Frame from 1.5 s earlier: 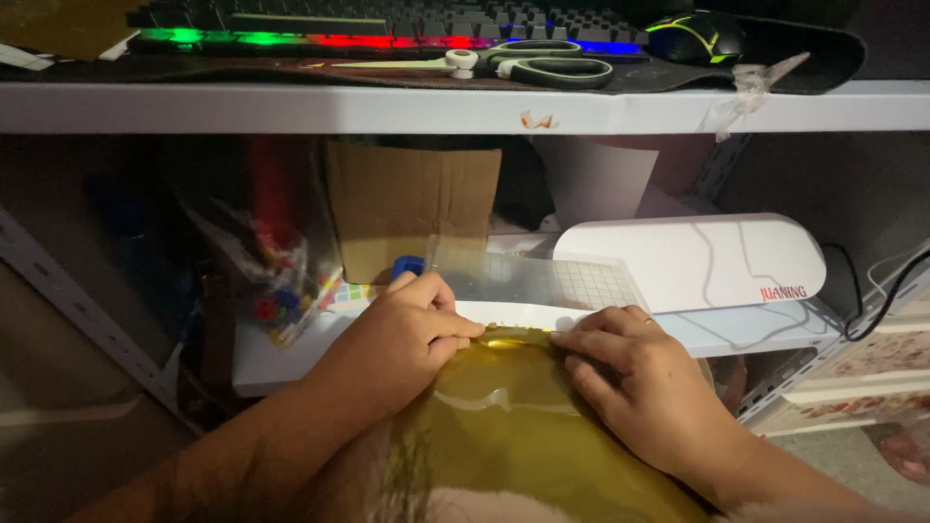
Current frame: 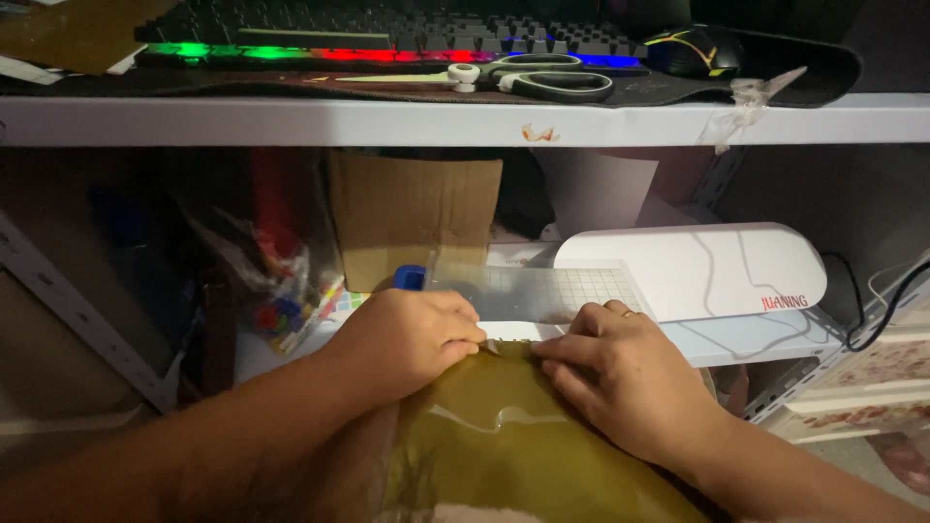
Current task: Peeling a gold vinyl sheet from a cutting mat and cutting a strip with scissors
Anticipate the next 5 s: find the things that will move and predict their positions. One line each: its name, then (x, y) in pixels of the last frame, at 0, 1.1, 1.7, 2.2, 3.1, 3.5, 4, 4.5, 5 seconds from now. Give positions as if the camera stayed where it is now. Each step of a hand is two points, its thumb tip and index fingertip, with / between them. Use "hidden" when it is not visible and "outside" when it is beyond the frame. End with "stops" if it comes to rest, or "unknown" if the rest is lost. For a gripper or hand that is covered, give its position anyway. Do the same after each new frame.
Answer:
gold vinyl sheet: (520, 442) (522, 445) (522, 446) (523, 447) (540, 429) (539, 429) (527, 443) stops
left hand: (467, 342)/(477, 348) (464, 351)/(478, 353) (462, 357)/(474, 361) (459, 357)/(479, 359) (475, 328)/(478, 325) (473, 334)/(478, 330) (460, 358)/(478, 352) (454, 373)/(480, 354) (450, 367)/(477, 349)
right hand: (545, 366)/(531, 352) (545, 377)/(534, 356) (546, 377)/(533, 361) (550, 378)/(536, 359) (576, 339)/(560, 330) (569, 343)/(551, 332) (557, 359)/(549, 354) (552, 366)/(545, 361) (557, 368)/(546, 359)

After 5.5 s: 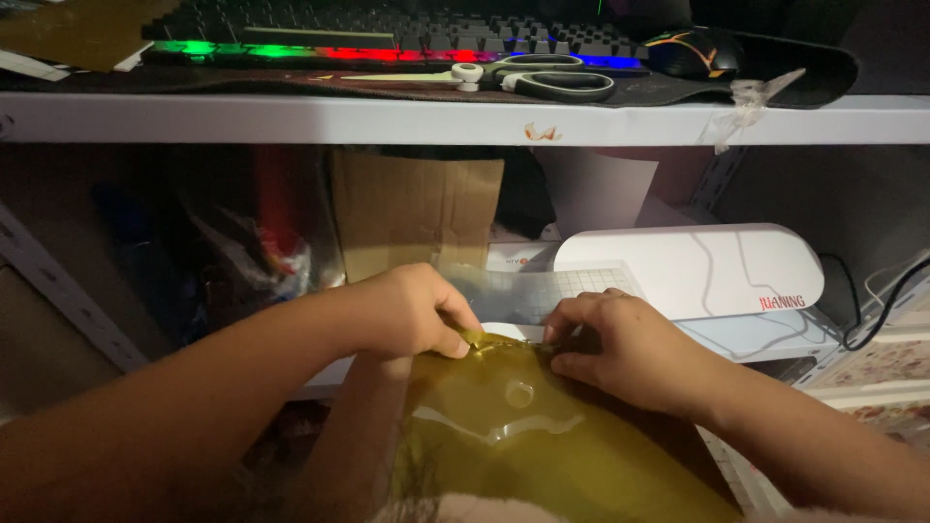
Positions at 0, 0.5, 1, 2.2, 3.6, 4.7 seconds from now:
left hand: (466, 353)/(475, 337) (457, 365)/(474, 348) (457, 366)/(476, 353) (447, 362)/(471, 317) (482, 339)/(475, 332) (476, 327)/(470, 333)

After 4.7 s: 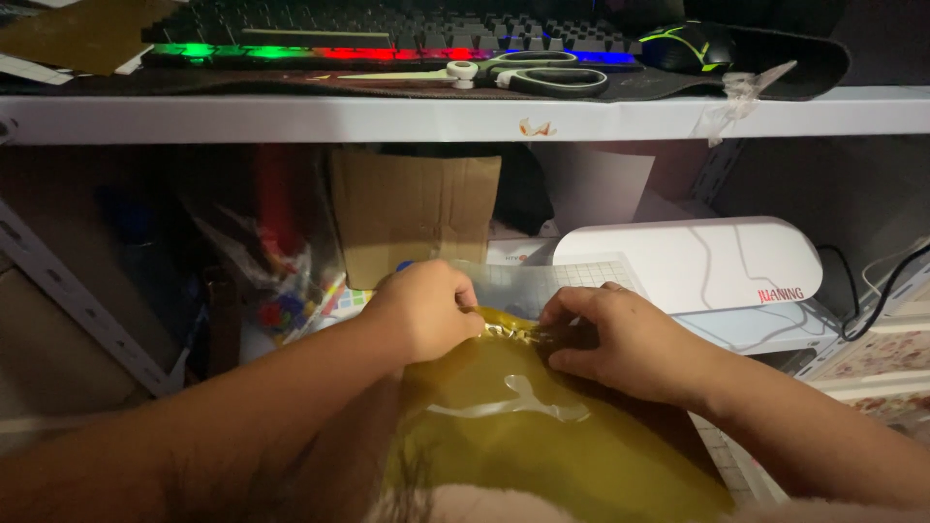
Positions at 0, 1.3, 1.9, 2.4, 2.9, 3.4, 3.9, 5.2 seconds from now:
gold vinyl sheet: (535, 418) (522, 422) (517, 420) (515, 423) (516, 423) (527, 420) (539, 416) (593, 414)
left hand: (475, 320)/(468, 327) (477, 312)/(476, 327) (482, 309)/(477, 320) (469, 306)/(479, 314) (479, 319)/(478, 321) (468, 336)/(457, 333) (450, 307)/(447, 302) (538, 318)/(533, 305)
right hand: (558, 363)/(548, 333) (551, 362)/(545, 329) (552, 361)/(548, 327) (553, 362)/(551, 327) (554, 361)/(550, 337) (549, 350)/(545, 324) (564, 332)/(554, 316) (602, 330)/(596, 299)

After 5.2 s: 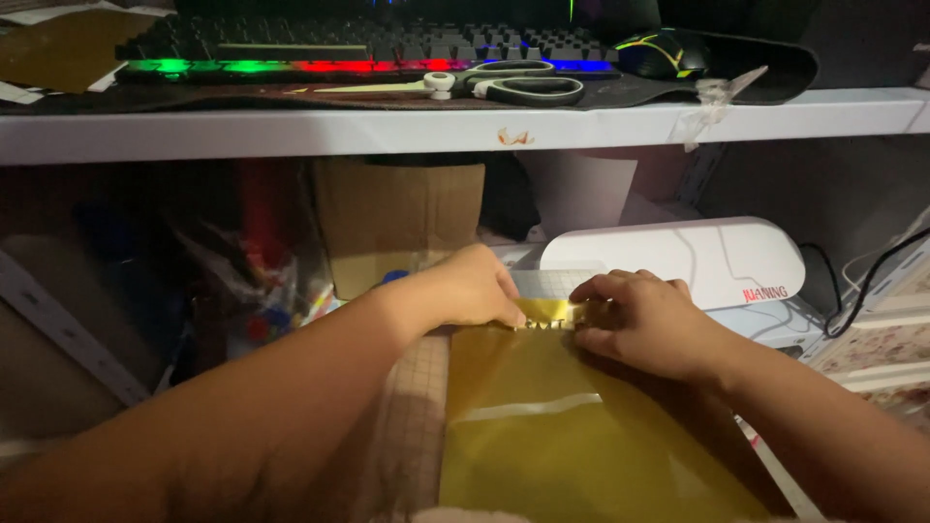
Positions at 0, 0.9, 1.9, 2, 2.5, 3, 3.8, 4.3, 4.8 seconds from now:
gold vinyl sheet: (578, 421) (583, 419) (565, 419) (564, 419) (564, 423) (560, 419) (564, 413) stops
left hand: (520, 327)/(516, 313) (526, 328)/(511, 307) (515, 326)/(518, 321) (514, 327)/(511, 316) (527, 303)/(518, 291) (531, 294)/(523, 302) (534, 281)/(514, 301) (479, 239)/(485, 277) (493, 256)/(500, 286)
right hand: (585, 336)/(579, 305) (585, 341)/(580, 293) (534, 371)/(527, 319) (534, 371)/(528, 325) (528, 375)/(528, 322) (521, 371)/(527, 318) (571, 315)/(571, 290) (533, 318)/(530, 283) (537, 317)/(530, 287)

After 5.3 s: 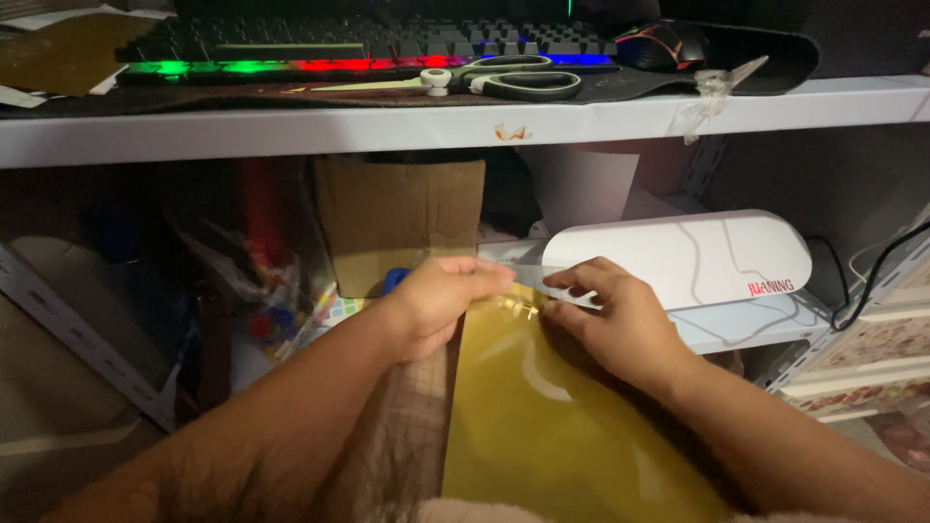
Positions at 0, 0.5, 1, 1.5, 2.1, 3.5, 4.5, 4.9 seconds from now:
gold vinyl sheet: (570, 410) (592, 408) (589, 415) (588, 421) (595, 423) (605, 422) stops
left hand: (507, 281)/(509, 274) (524, 317)/(528, 285) (534, 329)/(535, 303) (533, 322)/(543, 296) (518, 315)/(534, 302) (583, 323)/(555, 323) (564, 321)/(554, 321) (559, 319)/(548, 320)
right hand: (549, 308)/(549, 285) (601, 333)/(592, 303) (594, 341)/(569, 329) (593, 339)/(581, 312) (587, 331)/(573, 316) (618, 316)/(587, 316) (622, 333)/(601, 315) (616, 327)/(597, 324)

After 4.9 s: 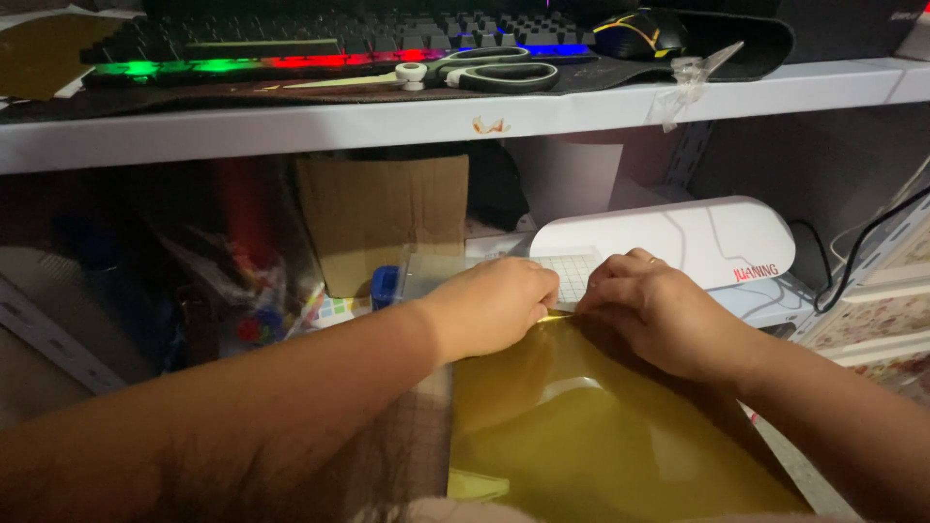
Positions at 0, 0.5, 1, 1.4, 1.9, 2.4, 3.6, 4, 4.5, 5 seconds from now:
left hand: (544, 310)/(532, 311) (547, 311)/(537, 315) (533, 322)/(541, 310) (543, 322)/(546, 313) (554, 319)/(545, 314) (549, 322)/(541, 317) (553, 327)/(562, 317) (553, 330)/(564, 328) (551, 325)/(585, 304) (554, 329)/(575, 330)
right hand: (600, 316)/(582, 313) (633, 311)/(610, 294) (620, 330)/(615, 314) (615, 329)/(607, 312) (595, 329)/(597, 322) (592, 323)/(598, 319) (612, 338)/(608, 325) (621, 345)/(608, 339) stops

